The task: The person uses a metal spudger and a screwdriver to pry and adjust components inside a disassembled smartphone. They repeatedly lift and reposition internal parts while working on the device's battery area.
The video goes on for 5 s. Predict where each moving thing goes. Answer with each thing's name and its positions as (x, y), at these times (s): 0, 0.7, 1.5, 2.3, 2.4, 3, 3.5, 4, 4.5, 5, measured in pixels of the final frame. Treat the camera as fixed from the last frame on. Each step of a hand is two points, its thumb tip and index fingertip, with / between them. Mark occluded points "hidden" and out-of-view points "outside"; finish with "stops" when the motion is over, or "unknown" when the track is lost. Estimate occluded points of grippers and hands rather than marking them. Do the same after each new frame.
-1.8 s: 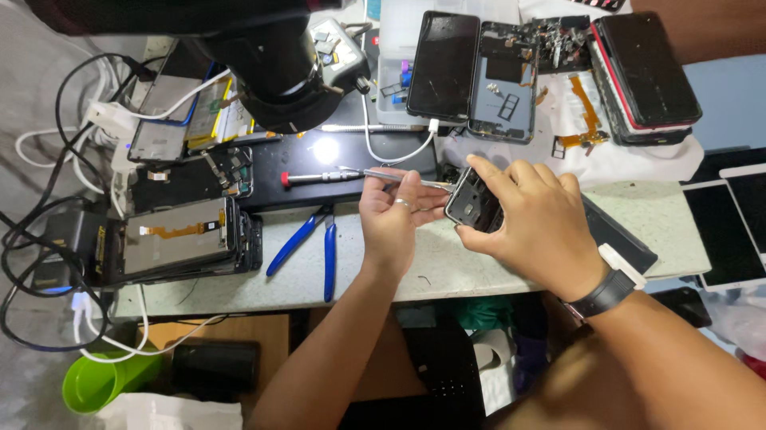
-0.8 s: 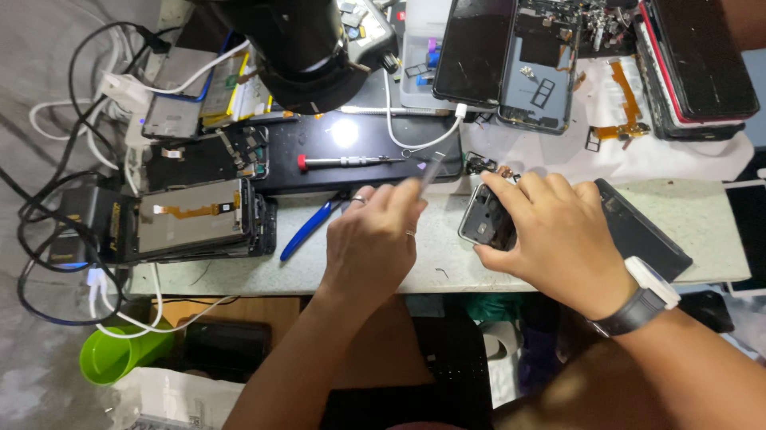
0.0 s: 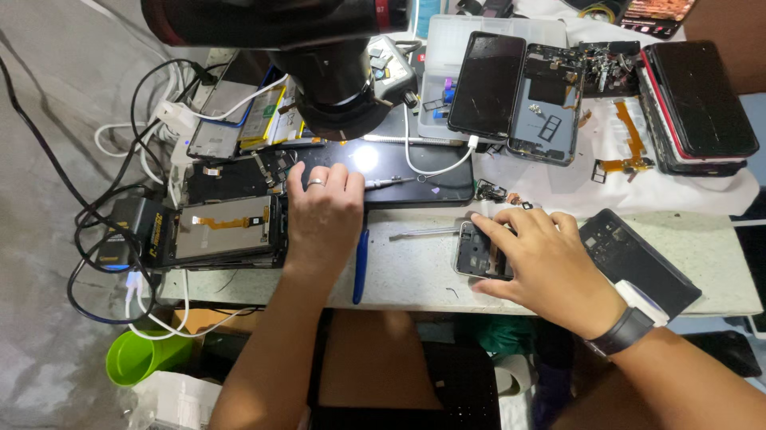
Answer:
red-capped precision screwdriver: (373, 184) (420, 246) (416, 232) (437, 269) (438, 270) (445, 278) hidden hidden hidden hidden
black phone midframe: (502, 253) (515, 261) (515, 261) (500, 263) stops
left hand: (349, 190)/(352, 188) (422, 255)/(425, 240) (411, 236)/(397, 222) (446, 271)/(441, 256) (448, 272)/(441, 256) (453, 282)/(449, 270) (442, 288)/(466, 277) (448, 285)/(469, 277) (448, 281)/(463, 279) (463, 284)/(445, 266)
right hand: (477, 290)/(477, 218) (728, 49)/(697, 13) (649, 107)/(655, 95) (485, 296)/(482, 237) stops

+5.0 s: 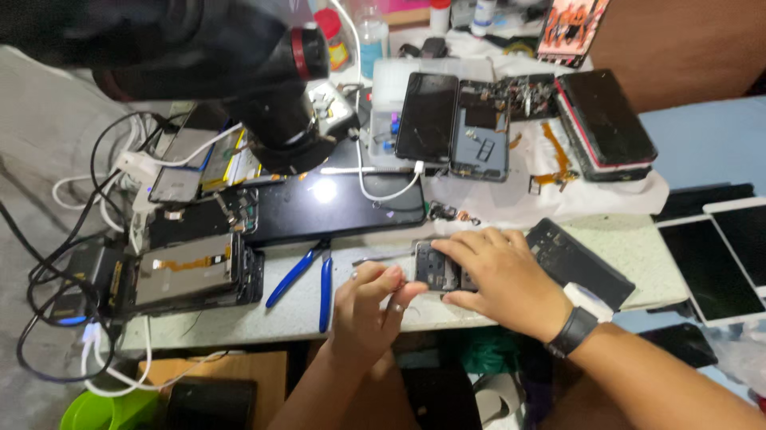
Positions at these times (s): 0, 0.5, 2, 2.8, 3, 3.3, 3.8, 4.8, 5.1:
red-capped precision screwdriver: hidden hidden (404, 276) (389, 268) (393, 268) (390, 267) (393, 269) (397, 245) (395, 246)
left hand: (422, 288)/(399, 269) (418, 283)/(409, 268) (405, 286)/(395, 271) (401, 272)/(380, 251) (405, 272)/(386, 250) (403, 274)/(384, 252) (404, 276)/(386, 254) (386, 239)/(354, 228) (384, 239)/(351, 233)
right hand: (447, 302)/(438, 244) (446, 302)/(439, 243) (444, 299)/(435, 244) (442, 296)/(433, 242) (442, 297)/(433, 243) (443, 296)/(433, 242) (443, 296)/(432, 243) (449, 260)/(457, 257) (442, 266)/(461, 259)

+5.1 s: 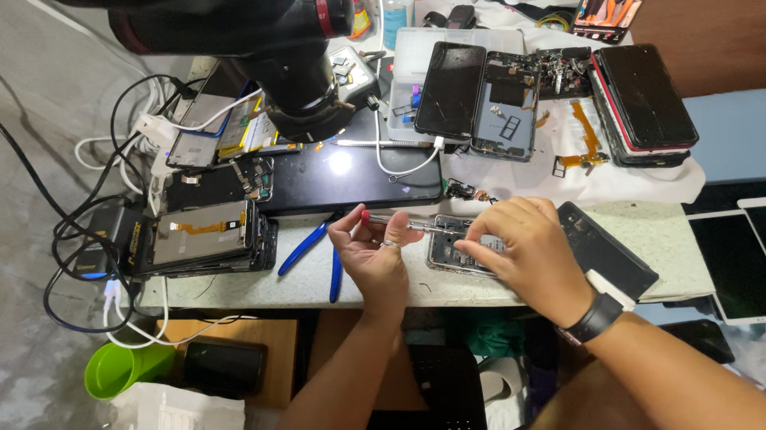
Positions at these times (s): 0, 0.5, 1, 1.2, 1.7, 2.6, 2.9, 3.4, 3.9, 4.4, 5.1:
red-capped precision screwdriver: (413, 225) (388, 221) (333, 183) (345, 188) (336, 183) stops
black phone midframe: (475, 248) (469, 250) (478, 246) (501, 213) (560, 182) (470, 265) (450, 297) (382, 262) (443, 253) (616, 219) (620, 225)
black phone back cover: (604, 250) (604, 250) (604, 250) (604, 250) (604, 250) (604, 250) (604, 250) (604, 250) (618, 251) (638, 229) (628, 234)
left hand: (402, 217)/(368, 209) (387, 217)/(351, 210) (329, 172)/(313, 175) (343, 182)/(336, 179) (333, 186)/(327, 183) (424, 287)/(416, 255) (429, 333)/(415, 299) (349, 300)/(330, 276) (394, 292)/(375, 270) (561, 233)/(538, 211) (566, 216)/(563, 212)
right hand: (461, 248)/(481, 241) (457, 261)/(473, 227) (491, 279)/(476, 222) (512, 260)/(496, 211) (581, 175)/(521, 173) (494, 295)/(485, 227) (466, 330)/(458, 258) (549, 259)/(554, 205) (609, 290)/(615, 236) (613, 264)/(615, 207) (612, 276)/(608, 196)

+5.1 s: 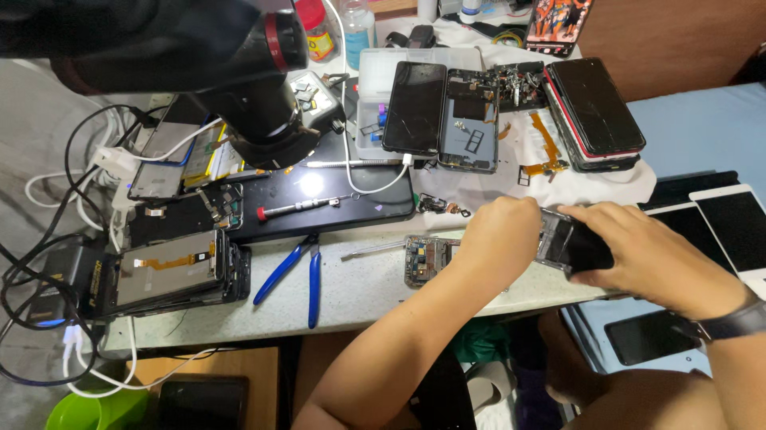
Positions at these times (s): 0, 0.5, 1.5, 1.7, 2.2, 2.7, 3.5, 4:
thin metal spudger: (373, 250) (379, 250) (390, 250) (405, 248) (396, 236) (406, 238) (486, 243) hidden
opened smartphone with white battery: (450, 263) (450, 263) (464, 264) (494, 234) (532, 241) (536, 240) (572, 241) (569, 242)
black phone midframe: (569, 242) (580, 246) (544, 265) stops
left hand: (526, 227)/(524, 224) (425, 252)/(424, 241) (377, 249)/(372, 245) (393, 260)/(391, 251) (381, 245)/(377, 240) (391, 250)/(391, 241) (462, 238)/(460, 238) (447, 230)/(456, 232)
right hand: (573, 283)/(563, 206) (580, 279)/(558, 207) (463, 278)/(468, 240) (502, 228)/(501, 221) (540, 228)/(540, 218) (540, 250)/(550, 233) (584, 240)/(596, 229) (575, 235)/(588, 223)

